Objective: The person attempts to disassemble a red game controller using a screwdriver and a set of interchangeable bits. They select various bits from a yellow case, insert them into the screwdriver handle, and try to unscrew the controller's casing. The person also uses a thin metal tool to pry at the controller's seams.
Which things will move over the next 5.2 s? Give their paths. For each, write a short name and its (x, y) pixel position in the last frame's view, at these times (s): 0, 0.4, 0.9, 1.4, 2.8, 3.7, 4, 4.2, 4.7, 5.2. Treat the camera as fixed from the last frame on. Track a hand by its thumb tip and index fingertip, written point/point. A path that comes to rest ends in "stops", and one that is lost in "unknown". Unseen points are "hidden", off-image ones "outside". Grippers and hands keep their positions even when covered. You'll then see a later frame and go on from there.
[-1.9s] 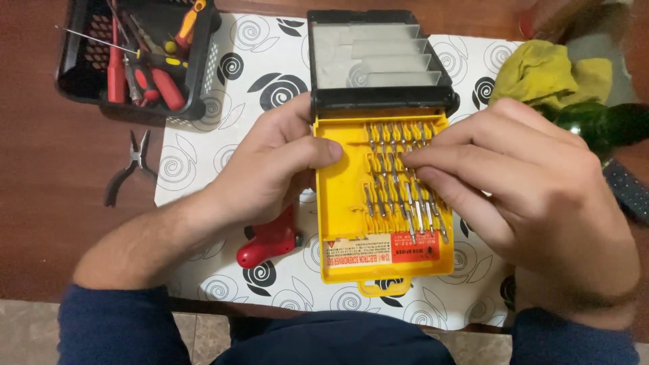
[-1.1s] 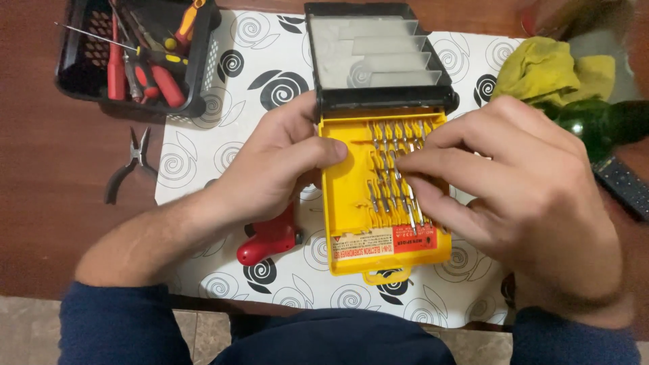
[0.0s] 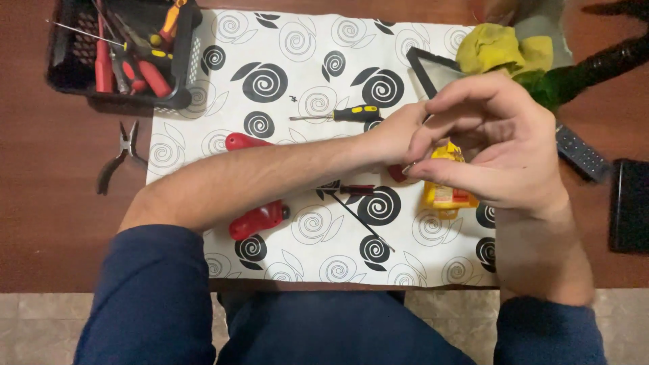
yellow bit case with black-framed clear lid: (446, 152) (424, 122) stops
small metal screwdriver bit: (408, 169) hidden hidden hidden hidden hidden (353, 155) (366, 155) (353, 156) (333, 159)
red and yellow screwdriver handle: (398, 174) (398, 174) hidden hidden (377, 155) (374, 167) (372, 169) (371, 162) (367, 165) (383, 170)
red game controller: (256, 203) (256, 203) (256, 203) (256, 203) (256, 203) (256, 203) (256, 203) (256, 203) (255, 181) (262, 185)
left hand: (438, 138)/(451, 131) (409, 143)/(417, 138) (365, 166)/(368, 142) (344, 145)/(350, 137) (343, 136)/(349, 133) (356, 155)/(359, 152) (357, 159)/(360, 153) (343, 165)/(342, 132) (275, 167)/(231, 128) (285, 175)/(281, 141)
right hand: (410, 175)/(435, 109) (393, 169)/(411, 123) (366, 152)/(385, 134) (366, 170)/(369, 146) (373, 160)/(377, 146) (372, 169)/(375, 157) (373, 170)/(373, 161) (370, 167)/(372, 154) (367, 169)/(370, 156) (364, 172)/(375, 158)

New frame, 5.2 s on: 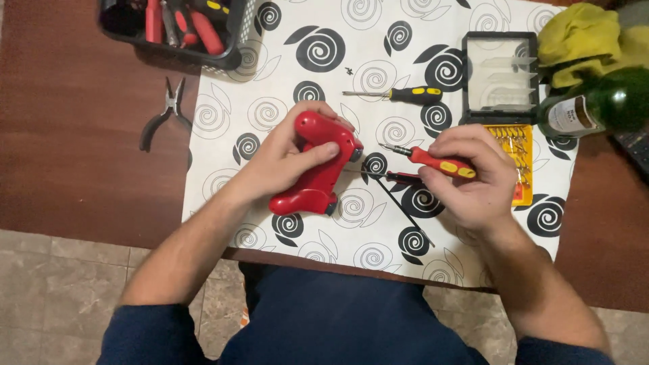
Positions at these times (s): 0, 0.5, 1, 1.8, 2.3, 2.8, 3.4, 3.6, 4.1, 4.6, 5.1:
small metal screwdriver bit: (386, 145) (384, 149) (353, 146) hidden hidden hidden hidden hidden hidden (328, 130) hidden
red and yellow screwdriver handle: (439, 163) (465, 162) (418, 170) (372, 168) (367, 137) (352, 132) (356, 123) (353, 138) (356, 141) (352, 140) (358, 136)
red game controller: (317, 166) (332, 189) (328, 186) (325, 192) (323, 193) (326, 192) (323, 190) (326, 197) (325, 199) (321, 189) (322, 191)
left hand: (339, 157)/(336, 120) (367, 166)/(372, 136) (364, 164)/(368, 137) (361, 156)/(359, 130) (358, 162)/(356, 139) (361, 164)/(365, 132) (353, 159)/(353, 142) (360, 168)/(360, 149) (358, 170)/(357, 150) (348, 160)/(350, 137) (350, 160)/(349, 141)
right hand: (418, 163)/(434, 150) (433, 167)/(466, 139) (392, 186)/(421, 158) (356, 167)/(351, 142) (360, 160)/(371, 165) (357, 147)/(359, 123) (355, 149)/(363, 123) (347, 160)/(352, 122) (347, 195)/(346, 150) (354, 191)/(344, 149) (344, 194)/(350, 144)

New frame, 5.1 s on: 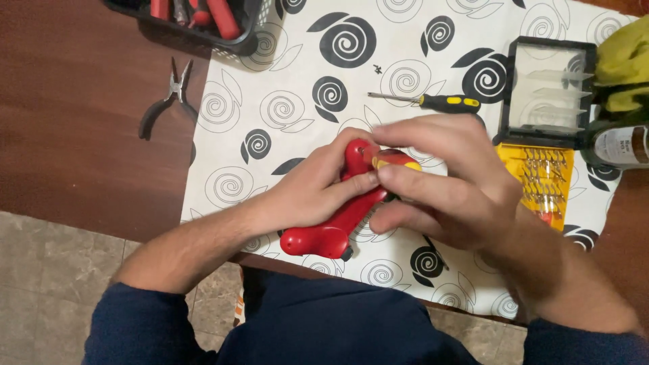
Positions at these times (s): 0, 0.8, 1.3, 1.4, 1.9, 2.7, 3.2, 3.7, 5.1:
small metal screwdriver bit: hidden hidden hidden hidden hidden hidden hidden (366, 155) (392, 145)
red and yellow screwdriver handle: (396, 162) (391, 155) (389, 150) (399, 159) (391, 150) (397, 151) (401, 170) (450, 156) (494, 148)
left hand: (376, 176)/(375, 152) (382, 181)/(381, 140) (379, 180)/(379, 153) (381, 178)/(380, 159) (376, 174)/(374, 151) (376, 177)/(378, 146) (381, 186)/(381, 156) (376, 184)/(383, 150) (377, 198)/(386, 160)
right hand: (371, 226)/(386, 171) (386, 186)/(381, 165) (377, 178)/(388, 161) (375, 182)/(410, 166) (381, 166)/(385, 157) (389, 172)/(383, 157) (375, 201)/(378, 179) (483, 178)/(498, 153) (520, 137)/(525, 106)

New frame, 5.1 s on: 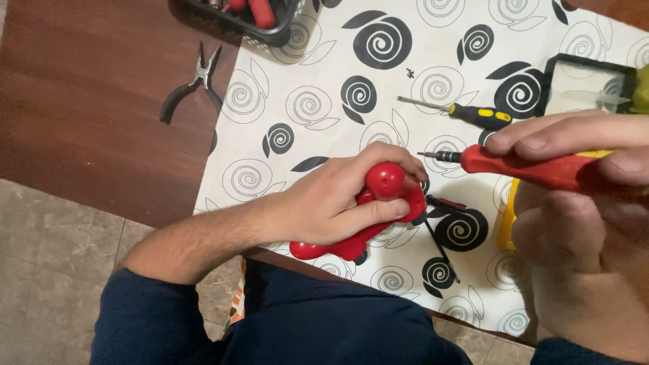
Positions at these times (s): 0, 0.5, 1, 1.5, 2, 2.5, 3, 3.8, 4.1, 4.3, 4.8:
small metal screwdriver bit: (427, 154) (426, 152) (432, 152) (442, 164) hidden hidden hidden hidden hidden hidden hidden
red and yellow screwdriver handle: (537, 167) (533, 165) (557, 111) (520, 133) (507, 182) (457, 238) (474, 255) (468, 248) (473, 248) (474, 247) (505, 206)
red game controller: (367, 218) (367, 218) (357, 181) (362, 176) (373, 197) stops
left hand: (402, 205)/(412, 167) (402, 205)/(414, 169) (392, 160)/(395, 127) (408, 177)/(402, 133) (486, 228)/(486, 219) (542, 199)/(538, 194) (574, 194)/(578, 193) (551, 189)/(547, 189) (552, 195)/(539, 193) (552, 195)/(544, 194) (545, 168)/(573, 159)
right hand: (571, 160)/(576, 127) (583, 149)/(590, 112) (591, 98)/(605, 57) (554, 118)/(550, 94) (524, 167)/(520, 153) (439, 232)/(450, 215) (435, 252)/(459, 233) (430, 245)/(453, 227) (439, 246)/(458, 228) (438, 245)/(457, 226) (482, 210)/(488, 206)

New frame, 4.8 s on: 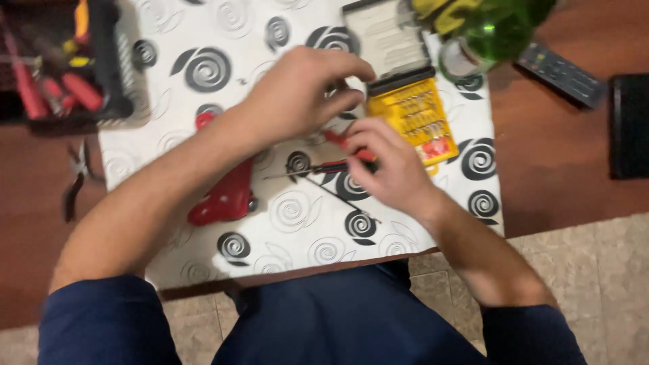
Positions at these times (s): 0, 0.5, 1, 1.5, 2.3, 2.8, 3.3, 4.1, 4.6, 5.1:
red and yellow screwdriver handle: (343, 142) (314, 140) stops
red game controller: (227, 182) (224, 169) (232, 169) (223, 179) (229, 192) (235, 183) (236, 182) (229, 173) (190, 146) (199, 169)
thin red and black screwdriver: (322, 168) (315, 171) (318, 144) (281, 96) (259, 156) (197, 129) (217, 129) (291, 71) (297, 127) (299, 110)
left hand: (362, 97)/(374, 80) (215, 140)/(204, 119) (243, 141)/(240, 107) (230, 153)/(238, 111) (242, 167)/(254, 128) (247, 149)/(256, 118) (250, 150)/(260, 118) (238, 144)/(248, 111) (185, 114)/(190, 81) (199, 141)/(214, 106)
right hand: (349, 154)/(348, 148) (323, 174)/(323, 162) (316, 146)/(311, 135) (314, 97)/(315, 81) (301, 185)/(279, 170) (230, 137)/(208, 133) (238, 162)/(236, 146) (293, 100)/(290, 82) (301, 102)/(300, 88) (310, 120)/(315, 103)

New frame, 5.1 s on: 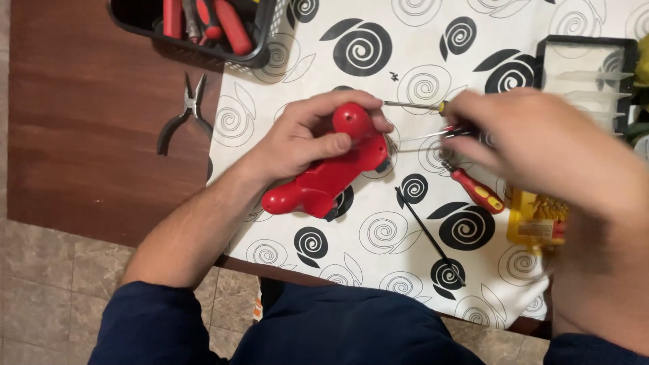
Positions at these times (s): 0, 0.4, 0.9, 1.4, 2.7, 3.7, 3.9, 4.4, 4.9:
red game controller: (335, 167) (338, 191) (339, 196) (344, 192) (348, 187) (347, 186) (348, 186) (345, 191) (346, 191)
thin red and black screwdriver: (446, 134) (535, 146) (457, 188) (396, 165) (435, 146) (416, 131) (406, 133) hidden hidden
left hand: (351, 140)/(377, 104) (365, 172)/(393, 138) (373, 176)/(401, 145) (379, 171)/(409, 144) (380, 154)/(398, 133) (377, 153)/(396, 134) (378, 153)/(396, 134) (378, 161)/(395, 142) (377, 157)/(393, 131)
right hand: (450, 147)/(459, 130) (490, 161)/(512, 129) (446, 198)/(443, 185) (440, 208)/(407, 201) (437, 181)/(407, 146) (393, 146)/(456, 136) (412, 146)/(451, 144) (388, 145)/(458, 150) (433, 163)/(420, 163)

